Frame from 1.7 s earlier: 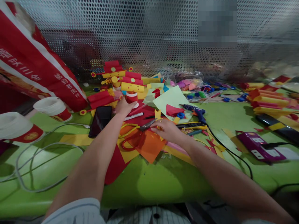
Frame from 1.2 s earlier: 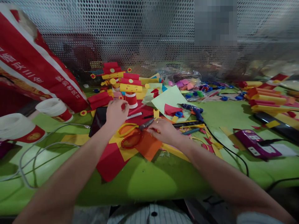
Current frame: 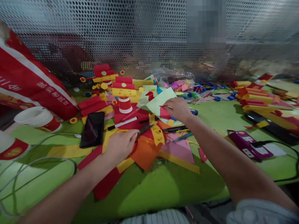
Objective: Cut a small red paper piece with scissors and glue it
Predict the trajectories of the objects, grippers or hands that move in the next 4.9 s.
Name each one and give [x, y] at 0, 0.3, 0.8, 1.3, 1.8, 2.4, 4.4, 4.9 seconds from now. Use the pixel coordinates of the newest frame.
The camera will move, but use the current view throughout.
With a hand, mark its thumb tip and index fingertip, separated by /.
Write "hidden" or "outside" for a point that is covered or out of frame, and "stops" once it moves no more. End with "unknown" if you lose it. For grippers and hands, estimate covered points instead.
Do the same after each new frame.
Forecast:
red paper strip: [165, 113] [153, 120] [138, 130] [143, 135] [149, 150] [151, 163] [157, 124] [159, 123]
light green paper sheet: [161, 101] [163, 107] stops
left hand: [135, 134]/[138, 132] [145, 133]/[143, 124] [138, 135]/[134, 141] [144, 137]/[140, 140] [150, 148]/[149, 147] [154, 162]/[151, 163] [138, 148]/[150, 134] [132, 147]/[148, 136]
right hand: [165, 107]/[163, 110] [151, 120]/[154, 121] [153, 124]/[162, 133] [142, 139]/[146, 142] [147, 135]/[147, 136] [147, 139]/[145, 140] [157, 126]/[159, 131] [158, 125]/[159, 129]

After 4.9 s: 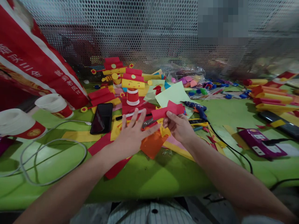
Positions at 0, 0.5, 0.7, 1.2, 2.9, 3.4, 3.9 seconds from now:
scissors with red and yellow handles: [144, 124] [141, 125] [142, 127] [135, 115] [145, 123] [131, 112] [137, 111]
red paper strip: [167, 112] [166, 111] [169, 111] [176, 107] [164, 117] [158, 119] [157, 123]
left hand: [138, 135]/[154, 126] [127, 138]/[134, 124] [126, 138]/[133, 122] [126, 126]/[128, 112] [144, 136]/[144, 138] [146, 121]/[141, 111] [144, 125]/[143, 110]
right hand: [167, 113]/[167, 118] [165, 112]/[167, 116] [166, 112]/[168, 114] [171, 106]/[174, 108] [162, 117]/[164, 117] [158, 118]/[159, 121] [169, 115]/[167, 111]

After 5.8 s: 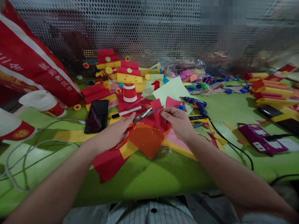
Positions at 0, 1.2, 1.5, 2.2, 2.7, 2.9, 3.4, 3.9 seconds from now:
scissors with red and yellow handles: [138, 119] [137, 112] [139, 114] [139, 115] [139, 117] [140, 116] [139, 114] [136, 114]
red paper strip: [159, 113] [149, 137] [150, 138] [150, 139] [150, 139] [153, 138] [152, 136] [153, 131]
left hand: [130, 130]/[138, 118] [145, 123]/[144, 116] [148, 128]/[146, 114] [147, 127]/[147, 113] [145, 128]/[147, 114] [146, 129]/[148, 115] [146, 128]/[146, 113] [146, 127]/[145, 111]
right hand: [159, 113]/[160, 114] [152, 131]/[151, 129] [153, 131]/[149, 130] [147, 130]/[150, 129] [147, 129]/[150, 129] [148, 129]/[149, 130] [146, 133]/[150, 131] [148, 128]/[151, 128]

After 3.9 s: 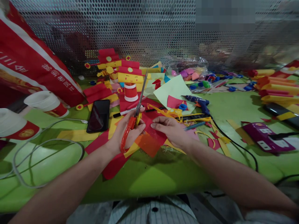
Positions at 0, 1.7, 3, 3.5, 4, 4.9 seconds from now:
scissors with red and yellow handles: [137, 113] hidden [145, 121] hidden hidden [146, 122]
red paper strip: [154, 129] [178, 98] [171, 101] stops
right hand: [149, 127]/[152, 127] [171, 106]/[173, 110] [164, 111]/[165, 112] stops

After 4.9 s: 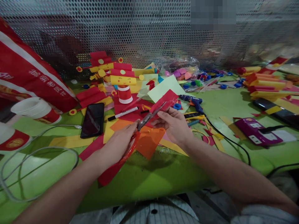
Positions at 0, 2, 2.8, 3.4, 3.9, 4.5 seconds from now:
scissors with red and yellow handles: [141, 124] [135, 126] [135, 126] [136, 127] [132, 119] [137, 117]
red paper strip: [164, 103] [153, 109] [154, 110] [153, 111] [151, 119] [151, 119]
small red paper piece: hidden hidden hidden hidden [152, 116] [144, 130]
left hand: [134, 135]/[140, 123] [132, 132]/[140, 124] [131, 132]/[140, 126] [128, 135]/[139, 126] [134, 127]/[135, 119] [148, 128]/[144, 115]
right hand: [157, 112]/[158, 113] [156, 117]/[159, 117] [156, 117]/[158, 117] [155, 116]/[160, 117] [152, 118]/[154, 117] [142, 130]/[145, 130]

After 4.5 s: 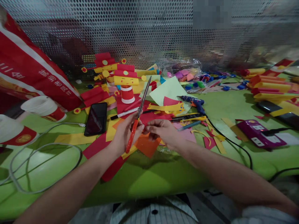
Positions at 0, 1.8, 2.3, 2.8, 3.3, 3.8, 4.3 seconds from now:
scissors with red and yellow handles: [139, 116] hidden [145, 124] [145, 123] [139, 114] [135, 113] [129, 113]
small red paper piece: [145, 129] [156, 114] [156, 115] [157, 115] [146, 129] stops
right hand: [144, 129]/[146, 129] [161, 112]/[164, 111] [162, 112]/[164, 111] [161, 111]/[164, 111] [144, 131]/[148, 130] [146, 125]/[147, 125] [146, 126]/[148, 126]

